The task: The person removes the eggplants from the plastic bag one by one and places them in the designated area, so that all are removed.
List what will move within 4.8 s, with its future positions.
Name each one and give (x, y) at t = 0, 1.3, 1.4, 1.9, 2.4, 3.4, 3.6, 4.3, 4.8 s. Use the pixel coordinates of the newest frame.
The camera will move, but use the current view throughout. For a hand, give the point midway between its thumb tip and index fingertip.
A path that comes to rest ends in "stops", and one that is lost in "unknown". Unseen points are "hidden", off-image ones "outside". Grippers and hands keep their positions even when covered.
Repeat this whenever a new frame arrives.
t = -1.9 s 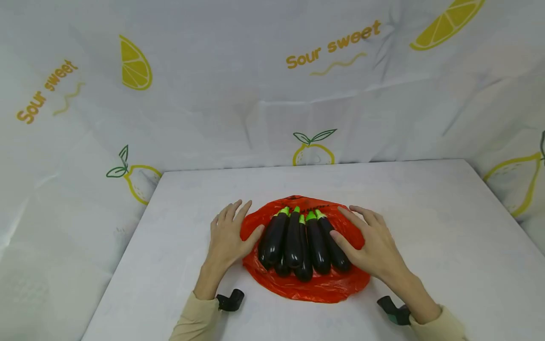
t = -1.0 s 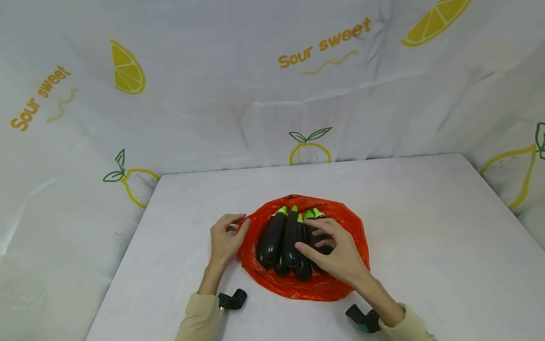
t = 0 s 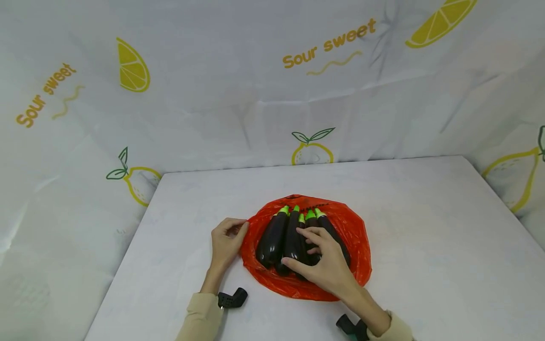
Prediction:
dark purple eggplant: (292, 238) (303, 235) (305, 234) (323, 230) (341, 226) (376, 226) stops
right hand: (297, 246) (311, 243) (314, 242) (334, 240) (355, 240) (391, 241) (394, 241) (392, 243) (394, 245)

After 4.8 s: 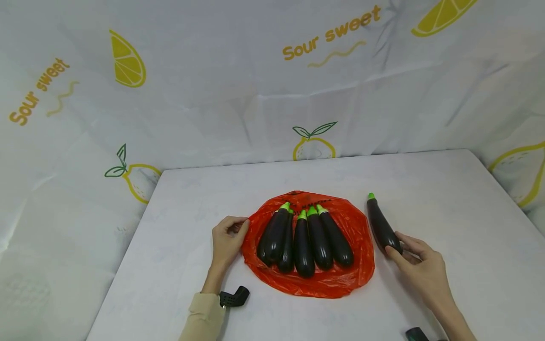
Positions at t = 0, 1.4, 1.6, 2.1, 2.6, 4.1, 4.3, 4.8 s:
right hand: (398, 242) (400, 243) (400, 242) (401, 238) (386, 237) (294, 232) (288, 232) (282, 230)

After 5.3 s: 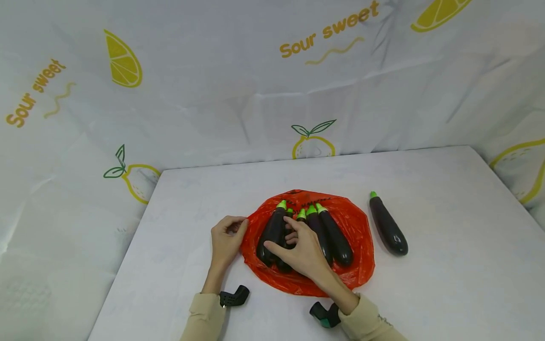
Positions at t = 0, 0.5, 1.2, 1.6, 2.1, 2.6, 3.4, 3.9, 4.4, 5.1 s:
dark purple eggplant: (274, 230) (275, 230) (277, 229) (286, 228) (294, 226) (313, 225) (344, 217) (372, 211) (401, 210) (409, 214)
right hand: (281, 231) (281, 232) (284, 231) (293, 229) (304, 230) (323, 226) (354, 221) (384, 216) (414, 214) (422, 217)

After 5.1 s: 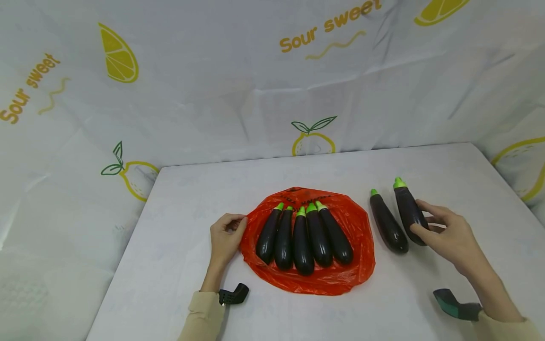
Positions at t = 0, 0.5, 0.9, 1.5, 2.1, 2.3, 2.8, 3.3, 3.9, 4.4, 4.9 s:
right hand: (423, 215) (420, 218) (418, 220) (417, 220) (416, 219) (417, 219) (418, 213) (399, 216) (382, 221) (369, 224) (355, 228)

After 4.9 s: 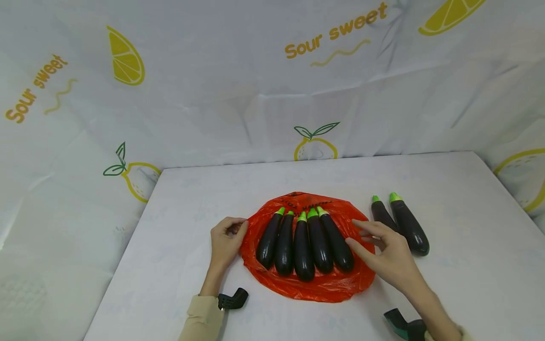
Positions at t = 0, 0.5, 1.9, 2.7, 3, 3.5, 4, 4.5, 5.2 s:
dark purple eggplant: (336, 240) (336, 240) (336, 238) (339, 238) (341, 236) (357, 230) (374, 223) (393, 219) (426, 214)
right hand: (357, 234) (346, 238) (342, 244) (347, 245) (352, 243) (367, 237) (388, 231) (405, 228) (436, 224)

